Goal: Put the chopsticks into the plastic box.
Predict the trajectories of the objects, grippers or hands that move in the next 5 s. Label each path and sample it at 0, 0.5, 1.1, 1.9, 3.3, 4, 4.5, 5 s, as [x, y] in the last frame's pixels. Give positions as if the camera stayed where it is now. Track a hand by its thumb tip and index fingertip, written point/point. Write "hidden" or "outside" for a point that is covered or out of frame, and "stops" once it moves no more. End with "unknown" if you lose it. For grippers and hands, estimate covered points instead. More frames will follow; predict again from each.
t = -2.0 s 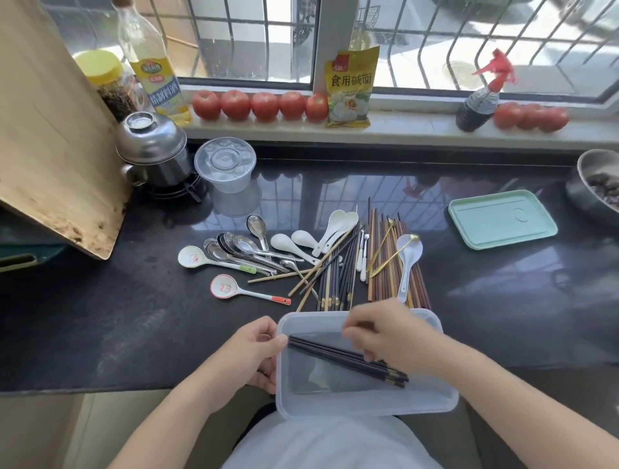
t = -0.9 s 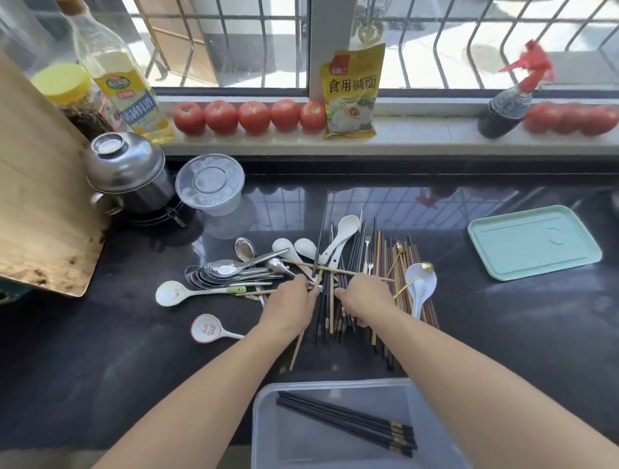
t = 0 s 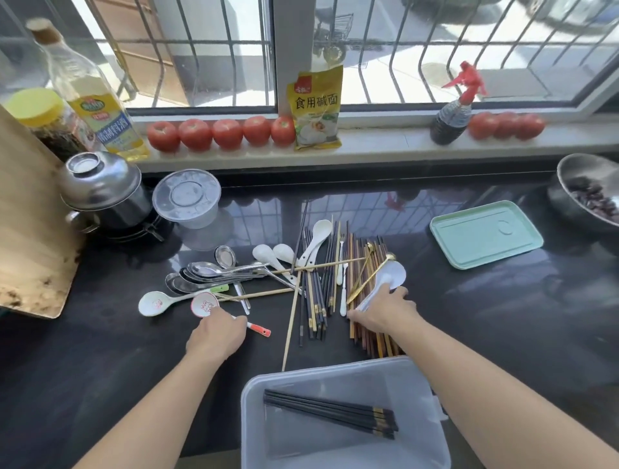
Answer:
clear plastic box: [343, 421] [343, 421] [342, 415] [337, 403] [335, 408] [338, 400] [334, 405] [339, 409]
pale blue soup spoon: [384, 282] [388, 243] [394, 237] stops
bunch of brown wooden chopsticks: [375, 298] [382, 302] [401, 292] [350, 350] stops
black chopstick with gold band: hidden hidden hidden hidden [316, 290] [343, 329] [323, 397] hidden
left hand: [238, 320]/[226, 327] [241, 319]/[227, 335] [266, 344]/[247, 368] [249, 350]/[248, 369] [249, 353]/[254, 365] [253, 350]/[255, 367] [254, 356]/[253, 369] [254, 353]/[246, 374]
right hand: [349, 310]/[392, 280] [364, 272]/[394, 256] [372, 295]/[390, 255] [333, 290]/[342, 296] [318, 298]/[317, 299] [365, 368]/[373, 374] [349, 402]/[350, 396] [295, 247]/[300, 255]

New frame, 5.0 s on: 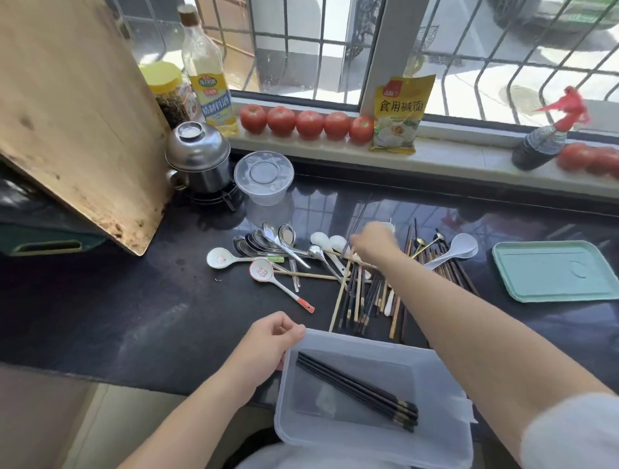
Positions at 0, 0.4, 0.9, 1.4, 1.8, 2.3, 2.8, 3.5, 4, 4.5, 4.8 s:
black chopstick with gold band: hidden [348, 241] [352, 386] hidden hidden hidden hidden hidden hidden hidden hidden
black chopstick with gold band: hidden hidden hidden hidden [366, 300] [373, 291] [353, 388] hidden hidden hidden hidden
black chopstick with gold band: hidden hidden hidden hidden hidden hidden [346, 286] [346, 286] [343, 290] [403, 412] [348, 383]
right hand: [354, 240]/[356, 249] [356, 231]/[356, 233] [385, 416]/[404, 421] [346, 377]/[357, 385] [352, 280]/[362, 292] [365, 276]/[370, 286] [394, 406]/[410, 420] [359, 285]/[364, 299] [353, 292]/[349, 291] [395, 390]/[412, 404] [376, 392]/[377, 398]

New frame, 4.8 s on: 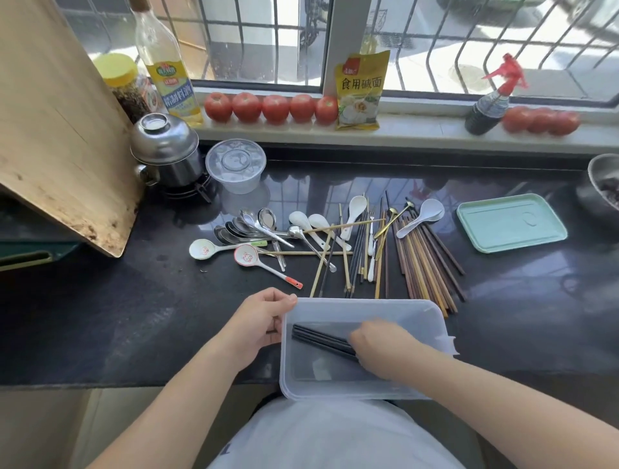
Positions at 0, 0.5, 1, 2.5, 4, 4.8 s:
black chopstick with gold band: [358, 251] [358, 251] hidden [356, 260] [331, 337] hidden
right hand: [370, 348]/[371, 354] [331, 321]/[352, 330] [337, 267]/[332, 268] [366, 243]/[371, 252] [356, 344]/[347, 342] [364, 247]/[365, 248]

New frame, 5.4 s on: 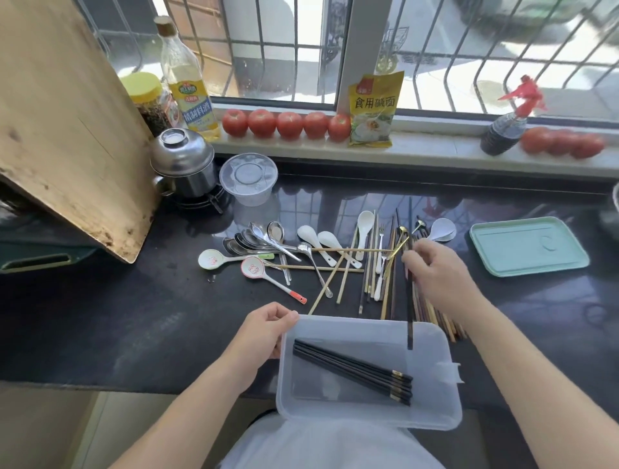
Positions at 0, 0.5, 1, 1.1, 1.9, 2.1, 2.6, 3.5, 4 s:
black chopstick with gold band: [410, 290] [333, 356] hidden hidden hidden hidden hidden hidden hidden
black chopstick with gold band: [367, 271] [367, 271] [367, 271] [367, 271] [369, 270] [363, 281] [393, 332] hidden hidden
right hand: [405, 253]/[411, 267] [359, 358]/[350, 358] [376, 270]/[375, 282] [378, 274]/[379, 280] [369, 283]/[366, 282] [364, 294]/[361, 296] [408, 343]/[424, 358] [379, 276]/[381, 283] [373, 287]/[374, 285]

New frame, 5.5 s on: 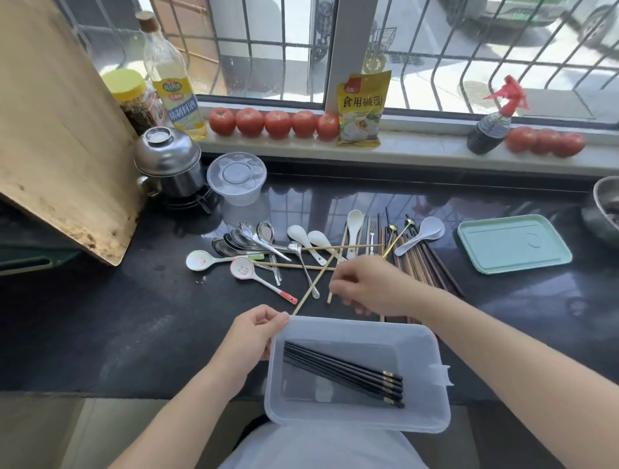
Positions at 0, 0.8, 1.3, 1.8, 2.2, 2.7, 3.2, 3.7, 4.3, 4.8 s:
light bamboo chopstick: [338, 247] [372, 224] [338, 372] [326, 358] [338, 359] stops
light bamboo chopstick: [338, 263] [338, 263] [338, 263] [338, 263] [338, 263] [332, 255] [341, 375] [340, 365] [339, 372] [339, 372]
light bamboo chopstick: [314, 283] [314, 283] [314, 283] [314, 283] [314, 283] [314, 283] [314, 283] [314, 283] [317, 282] [368, 275]
right hand: [338, 283]/[339, 295] [374, 213]/[371, 226] [350, 371]/[354, 377] [331, 373]/[336, 350] [335, 278]/[345, 292] [332, 267]/[333, 275] [391, 376]/[389, 382] [381, 378]/[379, 382] [322, 280]/[321, 282] [363, 269]/[363, 272]

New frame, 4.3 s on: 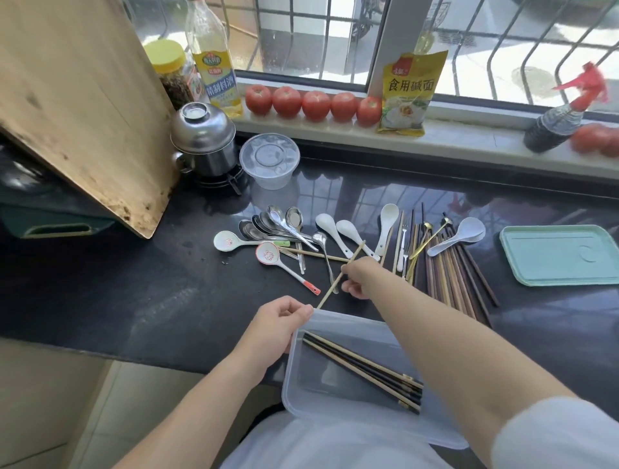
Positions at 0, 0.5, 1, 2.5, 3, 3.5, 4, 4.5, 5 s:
light bamboo chopstick: [341, 276] [404, 280] [346, 355] hidden hidden hidden hidden hidden hidden
light bamboo chopstick: [324, 255] [324, 255] [324, 255] [432, 306] [356, 359] hidden hidden hidden hidden
light bamboo chopstick: [386, 250] [386, 250] [386, 250] [386, 250] [386, 250] [386, 250] [394, 263] [430, 241] [357, 367]
right hand: [347, 274]/[346, 276] [399, 273]/[398, 276] [364, 360]/[365, 360] [466, 318]/[461, 327] [396, 376]/[396, 387] [371, 369]/[375, 380] [391, 277]/[397, 273] [425, 271]/[423, 278] [415, 378]/[413, 390]

